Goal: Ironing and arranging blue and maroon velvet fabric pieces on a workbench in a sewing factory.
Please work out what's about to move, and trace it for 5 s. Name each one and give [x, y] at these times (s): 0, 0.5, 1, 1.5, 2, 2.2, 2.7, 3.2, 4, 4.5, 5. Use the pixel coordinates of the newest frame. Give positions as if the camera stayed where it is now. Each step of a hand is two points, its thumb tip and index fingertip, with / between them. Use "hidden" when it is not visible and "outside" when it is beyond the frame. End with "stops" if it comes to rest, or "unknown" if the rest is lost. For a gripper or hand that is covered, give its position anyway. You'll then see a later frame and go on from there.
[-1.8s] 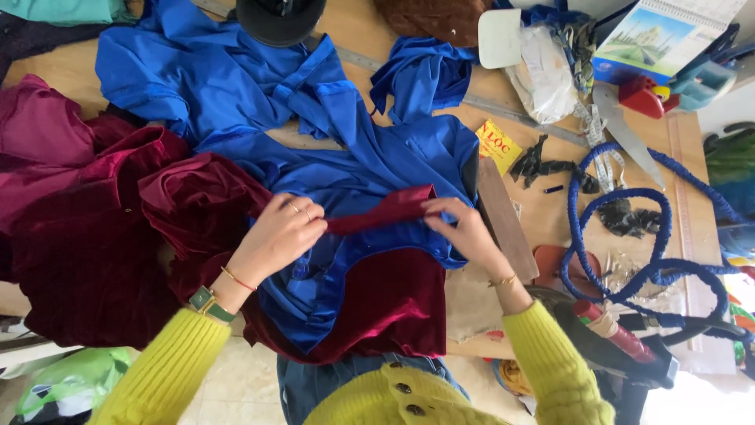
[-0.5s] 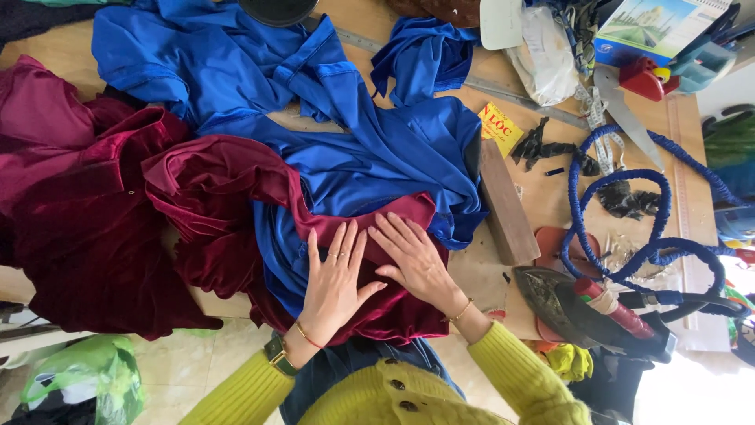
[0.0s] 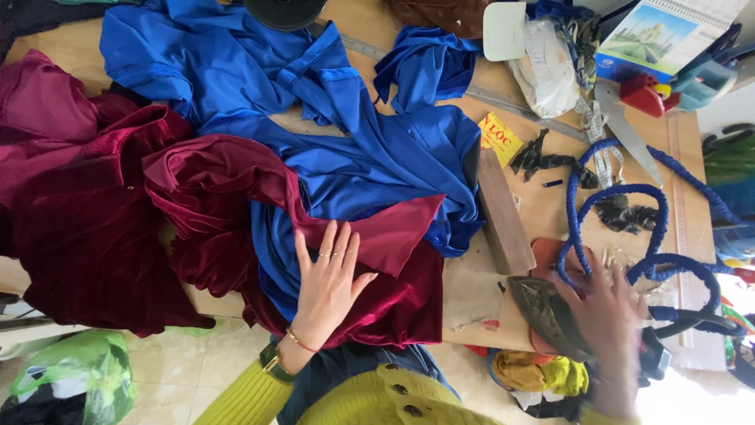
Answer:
steam iron with blue hose: [566, 321] [560, 326] [530, 337] [407, 260] [373, 240] [377, 238] [375, 238] [400, 237] [390, 249] [411, 261] [559, 328]
left hand: [377, 275]/[357, 235] [346, 333]/[338, 291] [350, 293]/[341, 292] [371, 279]/[345, 249] [352, 265]/[333, 248] [343, 258]/[325, 241] [327, 264]/[312, 246] [323, 272]/[311, 254] [327, 278]/[316, 260] [347, 268]/[337, 251] [403, 300]/[408, 260]
right hand: [552, 278]/[582, 256] [574, 309]/[572, 291] [555, 321]/[555, 292] [426, 277]/[435, 246] [379, 257]/[408, 234] [387, 250]/[413, 238] [385, 250]/[412, 239] [405, 236]/[431, 225] [381, 246]/[410, 238] [396, 265]/[421, 249] [567, 303]/[568, 306]

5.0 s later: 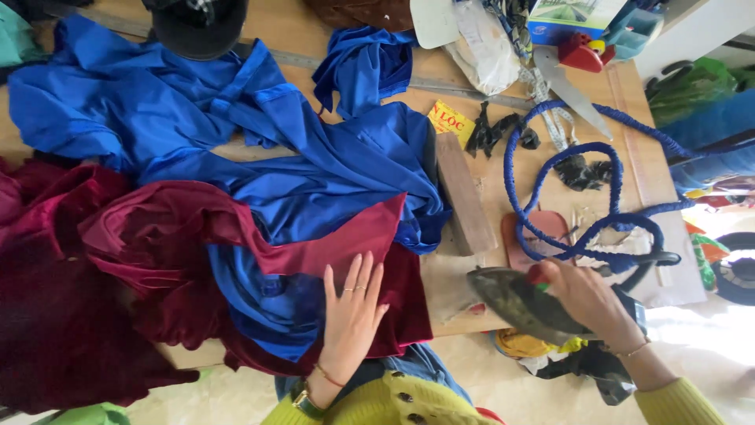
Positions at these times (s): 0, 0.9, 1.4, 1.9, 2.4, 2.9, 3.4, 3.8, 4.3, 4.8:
maroon velvet fabric piece: [171, 236] [173, 246] [150, 247] stops
steam iron with blue hose: [539, 302] [582, 280] stops
wooden block: [464, 195] [464, 195] [455, 186] [347, 243] [324, 242] [471, 206] [468, 216] stops
blue velvet garment: [319, 189] [319, 189] [319, 189] [319, 189] [319, 189] [319, 189] [319, 189] [305, 209] [281, 215] [297, 196]
left hand: [387, 306]/[382, 266] [228, 194]/[236, 202] [360, 299]/[339, 256] [345, 289]/[304, 257] [359, 296]/[319, 262] [378, 293]/[348, 252] [375, 274]/[355, 241] [355, 238]/[352, 222] [256, 212]/[284, 211] [257, 170]/[288, 160]
right hand: [546, 274]/[547, 276] [471, 208]/[480, 177] [441, 191]/[459, 156] [361, 264]/[350, 228] [338, 258]/[327, 219] [458, 202]/[472, 175] [440, 244]/[432, 234] [371, 172]/[356, 178] [222, 157]/[205, 152] [370, 217]/[358, 201]

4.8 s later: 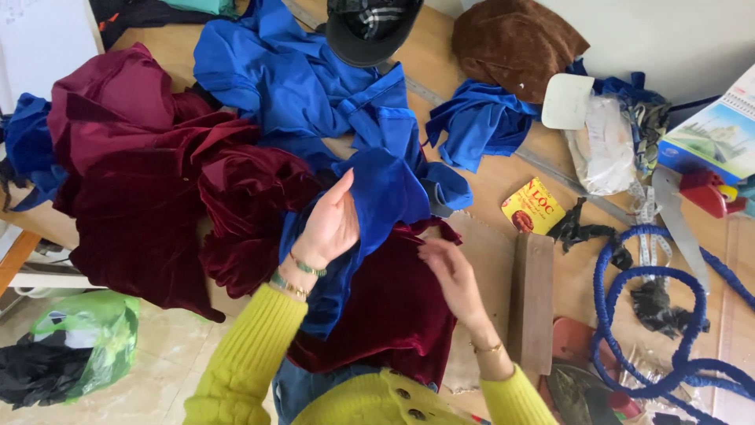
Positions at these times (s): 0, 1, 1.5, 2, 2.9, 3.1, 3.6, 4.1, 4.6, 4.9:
blue velvet garment: [372, 207] [348, 230] [360, 224] [385, 214] [384, 209] [385, 210] [428, 159] [399, 229] stops
left hand: [358, 173]/[386, 176] [307, 315]/[309, 299] [298, 229]/[304, 227] [331, 190]/[321, 210] [327, 191]/[328, 202] [341, 203]/[324, 184] [373, 228]/[338, 226] [362, 329]/[365, 315] [381, 352]/[377, 325] [396, 325]/[396, 279]
right hand: [431, 256]/[426, 237] [396, 234]/[400, 235] [426, 221]/[433, 230] [452, 219]/[458, 222] [446, 229]/[452, 217] [456, 218]/[460, 196] [563, 201]/[567, 189] [482, 302]/[484, 293] [452, 310]/[466, 286] [424, 286]/[431, 268]

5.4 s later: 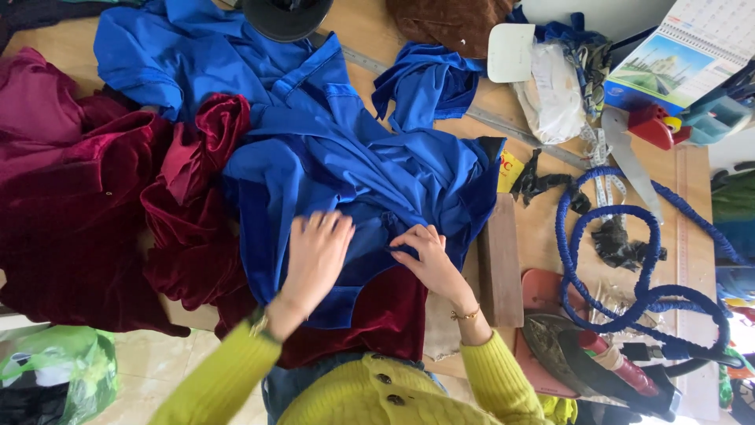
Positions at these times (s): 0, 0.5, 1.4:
left hand: [358, 233]/[350, 225] [374, 202]/[369, 200] [394, 294]/[395, 258]
right hand: [392, 257]/[391, 248] [391, 256]/[386, 231] [426, 256]/[434, 251]

